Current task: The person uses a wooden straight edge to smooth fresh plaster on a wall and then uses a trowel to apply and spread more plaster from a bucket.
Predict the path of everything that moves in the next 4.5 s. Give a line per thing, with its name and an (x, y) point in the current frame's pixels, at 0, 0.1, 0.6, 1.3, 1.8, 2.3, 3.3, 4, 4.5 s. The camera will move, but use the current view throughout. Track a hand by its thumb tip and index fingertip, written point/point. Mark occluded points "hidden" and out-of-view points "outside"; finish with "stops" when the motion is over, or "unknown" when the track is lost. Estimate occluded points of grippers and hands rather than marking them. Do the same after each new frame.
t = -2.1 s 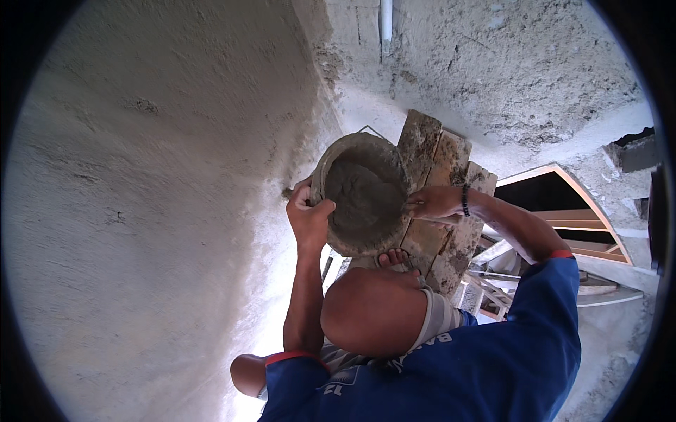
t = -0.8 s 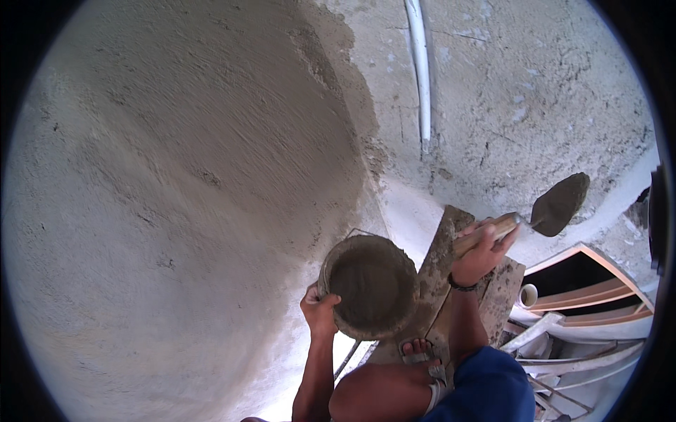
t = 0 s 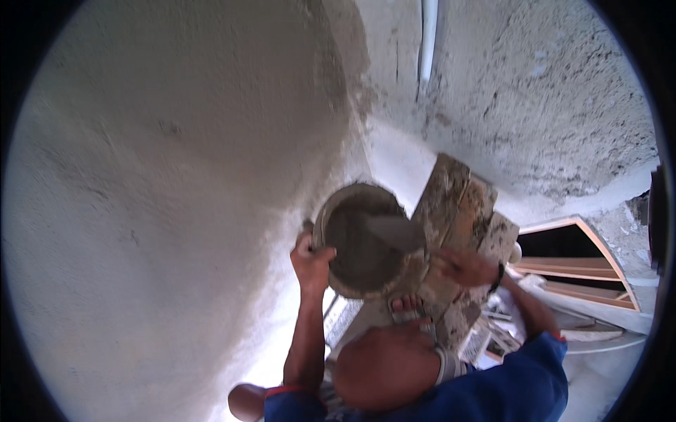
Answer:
mortar-coated plaster bucket: (362, 239) (369, 240) (365, 245) (360, 237) (354, 243) (361, 242) (385, 229) (365, 221) (359, 232)
trowel with wooden handle: (412, 243) (415, 235) (392, 261) (404, 222) (556, 176) (449, 186) (412, 237) (448, 155) hidden
left hand: (329, 253)/(325, 242) (335, 252)/(332, 242) (331, 256)/(330, 246) (328, 246)/(322, 237) (322, 253)/(315, 243) (327, 254)/(322, 246) (347, 233)/(344, 218) (328, 229)/(322, 222) (324, 238)/(318, 233)
right hand: (440, 271)/(431, 248) (439, 262)/(431, 243) (413, 274)/(409, 268) (428, 254)/(414, 243) (514, 175)/(531, 164) (448, 235)/(449, 209) (437, 262)/(431, 255) (466, 192)/(449, 184) unknown

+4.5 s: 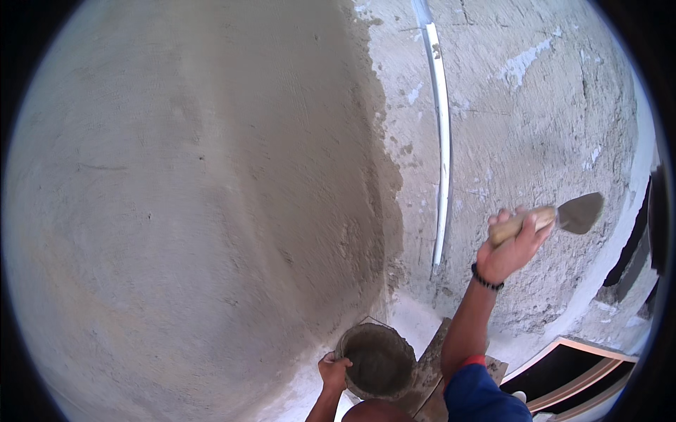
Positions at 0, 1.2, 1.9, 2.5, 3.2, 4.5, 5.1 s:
mortar-coated plaster bucket: (376, 361) (387, 348) (389, 350) (379, 354) (378, 362) (451, 358) hidden
trowel with wooden handle: (556, 218) (421, 351) (412, 365) (454, 259) (379, 114) (496, 386) (424, 394)
left hand: (350, 361)/(346, 357) (363, 348)/(364, 340) (364, 348)/(364, 338) (353, 353)/(351, 346) (355, 361)/(352, 357) (419, 367)/(418, 364) (187, 407)/(175, 392)
right hand: (532, 215)/(546, 207) (433, 356)/(437, 361) (429, 381)/(425, 379) (464, 287)/(450, 277) (400, 127)/(415, 101) (493, 391)/(480, 385) (392, 359)/(389, 352)

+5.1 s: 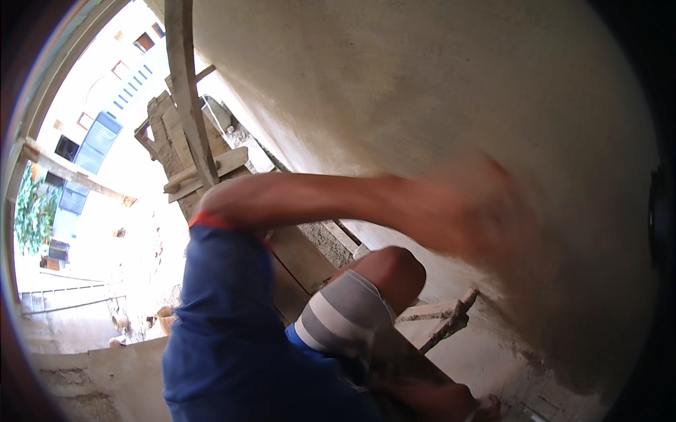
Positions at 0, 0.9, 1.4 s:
trowel with wooden handle: (431, 408) (488, 297) (476, 289)
left hand: (499, 244)/(520, 220) (197, 184)/(194, 172) (194, 185)/(192, 179)
right hand: (487, 404)/(492, 396) (492, 313)/(492, 297) (488, 312)/(487, 297)

